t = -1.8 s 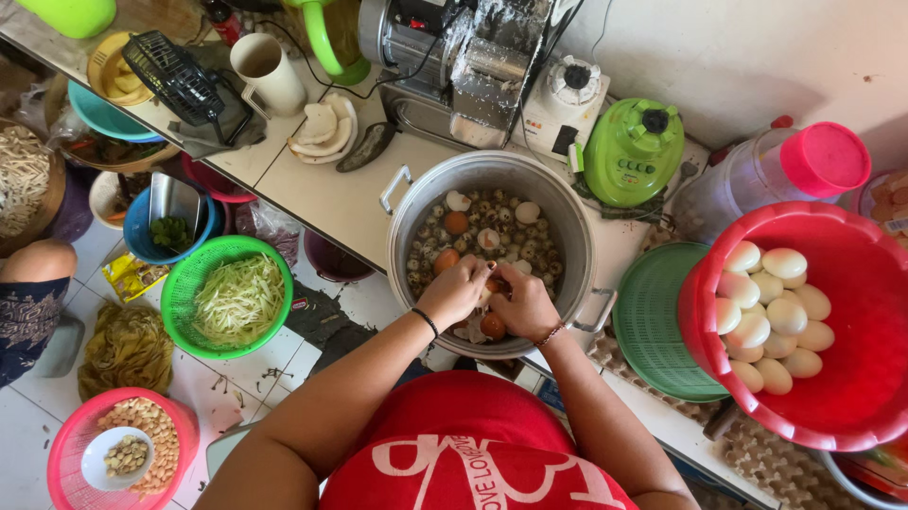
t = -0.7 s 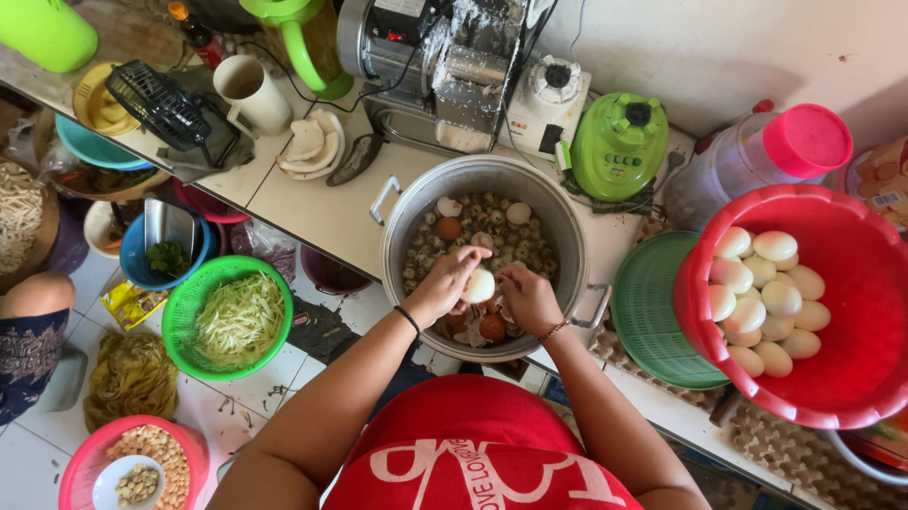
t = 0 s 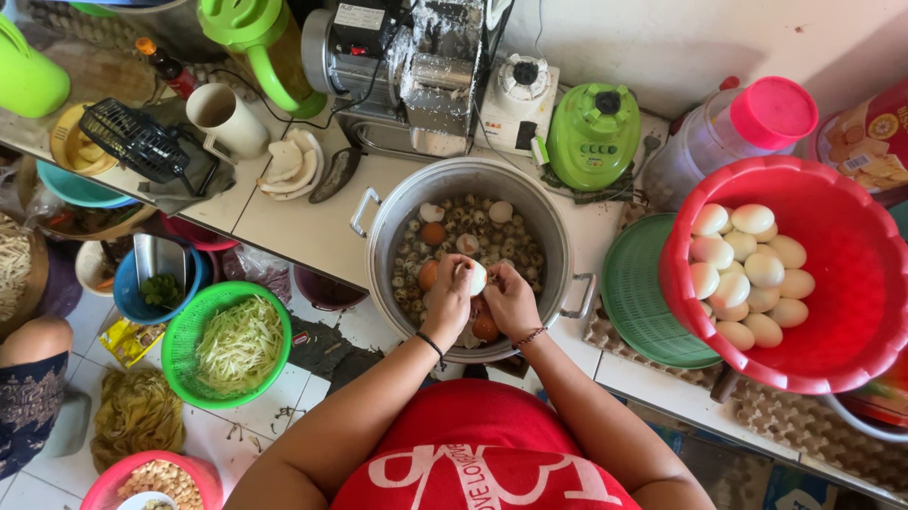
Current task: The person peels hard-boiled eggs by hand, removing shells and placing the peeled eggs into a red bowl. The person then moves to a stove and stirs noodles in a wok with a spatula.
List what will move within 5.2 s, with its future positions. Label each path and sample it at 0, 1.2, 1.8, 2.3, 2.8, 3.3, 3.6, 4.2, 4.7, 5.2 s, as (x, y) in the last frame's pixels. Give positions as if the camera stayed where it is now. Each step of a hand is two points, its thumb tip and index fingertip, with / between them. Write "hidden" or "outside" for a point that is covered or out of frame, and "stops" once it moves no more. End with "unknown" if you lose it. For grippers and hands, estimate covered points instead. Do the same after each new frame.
left hand: (468, 264)/(468, 266) (469, 257)/(470, 265) (452, 253)/(469, 274) (461, 256)/(468, 276) (462, 261)/(478, 266) (476, 311)/(477, 277) (479, 309)/(478, 280) (478, 310)/(480, 274) (474, 308)/(471, 276) (478, 311)/(479, 284)

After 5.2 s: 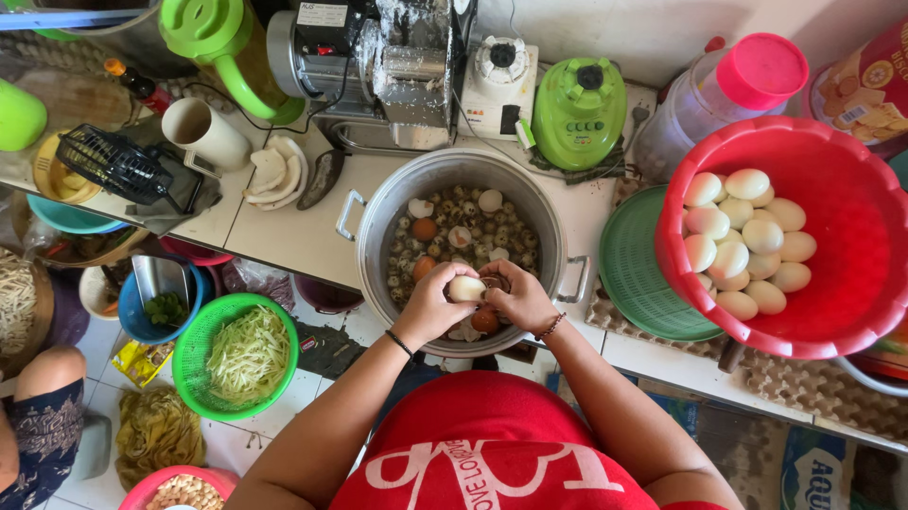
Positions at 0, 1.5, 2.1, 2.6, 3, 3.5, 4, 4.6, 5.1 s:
hard-boiled chicken egg: (465, 289) (463, 245) (740, 228) (793, 288) stops
hard-boiled chicken egg: (423, 266) (423, 266) (420, 258) (417, 251) (399, 228) (444, 255) (440, 248) (442, 247) (445, 262)
brown hard-boiled egg: (423, 228) (423, 228) (423, 228) (420, 227) (433, 224) (454, 239) (472, 228) (424, 210) (424, 210)
left hand: (475, 305)/(474, 277) (462, 223)/(470, 236) (424, 274)/(432, 274) (418, 268)/(425, 245) (393, 212)/(412, 217) (446, 235)/(462, 241) (442, 234)/(452, 234) (449, 251)/(456, 241) (449, 251)/(461, 248)
right hand: (490, 293)/(483, 273) (456, 254)/(471, 212) (708, 226)/(749, 221) (427, 239)/(429, 230) (424, 232)/(437, 214) (454, 263)/(471, 228) (471, 245)/(488, 220) (451, 261)/(459, 244) (467, 272)/(467, 261)

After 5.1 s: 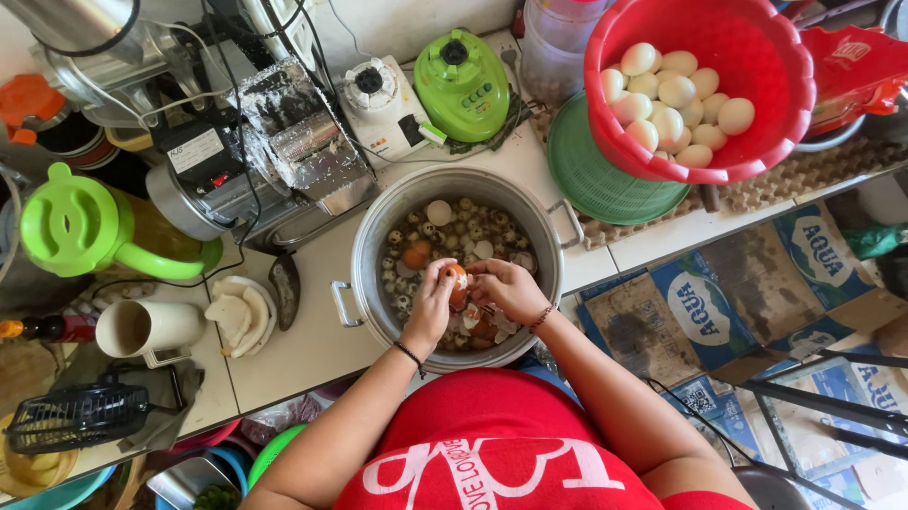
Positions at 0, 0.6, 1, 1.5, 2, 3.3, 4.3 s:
left hand: (451, 272)/(457, 263) (459, 278)/(464, 271) (459, 273)/(459, 287) (459, 275)/(462, 285) (447, 263)/(454, 266) (440, 270)/(453, 270) (436, 266)/(451, 274)
right hand: (478, 279)/(470, 270) (480, 283)/(475, 272) (474, 298)/(465, 269) (475, 286)/(471, 275) (468, 291)/(465, 277) stops

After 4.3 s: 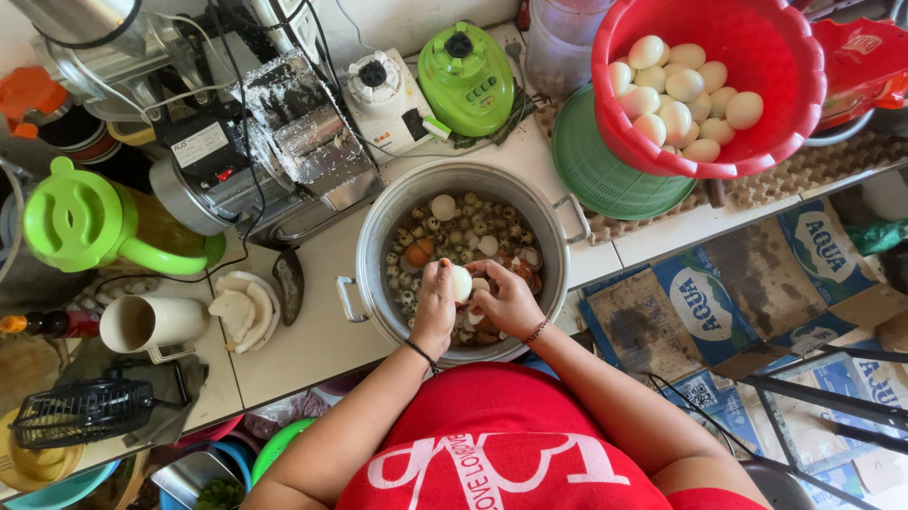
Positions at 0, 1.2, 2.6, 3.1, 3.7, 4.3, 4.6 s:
hard-boiled chicken egg: (457, 283) (458, 291) (458, 279) (463, 293) (466, 288) (434, 273) (453, 276)
left hand: (441, 263)/(455, 271) (442, 264)/(462, 276) (473, 283)/(462, 266) (482, 307)/(473, 279) (481, 301)/(474, 277) (419, 261)/(438, 268) (436, 266)/(455, 270)
right hand: (477, 290)/(466, 270) (474, 291)/(473, 273) (485, 283)/(481, 268) (484, 299)/(479, 279) (494, 292)/(481, 276) (477, 290)/(477, 285) (457, 292)/(437, 258)

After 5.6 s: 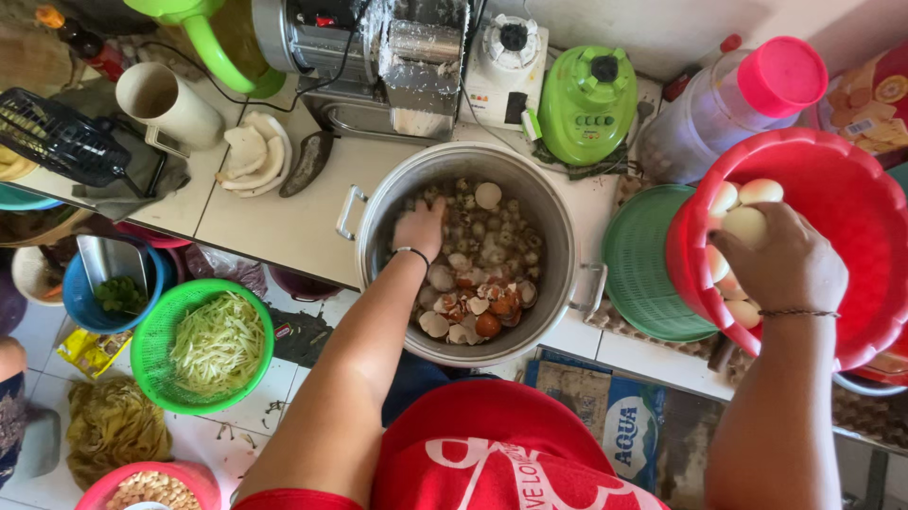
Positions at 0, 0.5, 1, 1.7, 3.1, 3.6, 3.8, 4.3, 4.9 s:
hard-boiled chicken egg: (743, 227) (765, 269) stops
brown hard-boiled egg: (430, 241) (426, 254) (407, 268) (444, 263) hidden (423, 240) stops
hard-boiled chicken egg: hidden hidden hidden (494, 242) (470, 242) (484, 258) (492, 267) (470, 279) (475, 286)
left hand: (431, 221)/(440, 199) (419, 250)/(426, 239) (394, 264)/(404, 253) (432, 251)/(448, 251) (427, 235)/(413, 219) (490, 271)/(481, 242) (499, 281)/(492, 248) (461, 271)/(466, 259) (470, 279)/(475, 270)
right hand: (711, 231)/(754, 207) (516, 261)/(520, 263) (500, 260)/(500, 231) (492, 252)/(488, 223) (487, 221)/(466, 228) (503, 267)/(498, 246) (509, 275)/(502, 249) (507, 273)/(490, 262) (493, 287)/(487, 268)

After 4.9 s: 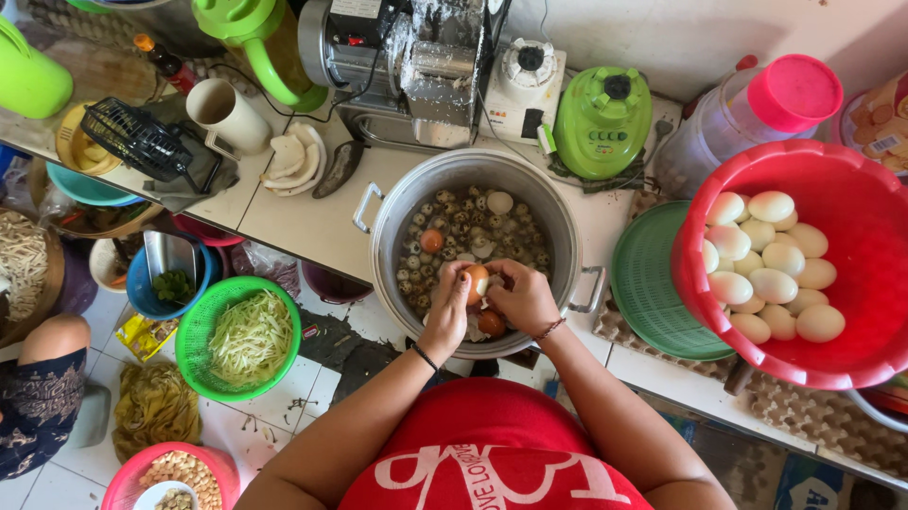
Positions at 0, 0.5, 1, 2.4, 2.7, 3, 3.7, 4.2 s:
left hand: (467, 274)/(475, 268) (473, 269)/(476, 273) (472, 268)/(478, 280) (454, 256)/(466, 265) (462, 264)/(470, 260) (457, 260)/(468, 259) (466, 255)/(471, 261) (480, 295)/(481, 266)
right hand: (492, 286)/(488, 268) (490, 290)/(483, 265) (502, 285)/(488, 275) (507, 284)/(491, 281) (482, 284)/(476, 268) (481, 288)/(478, 268) (490, 283)/(484, 271) (507, 284)/(505, 278)

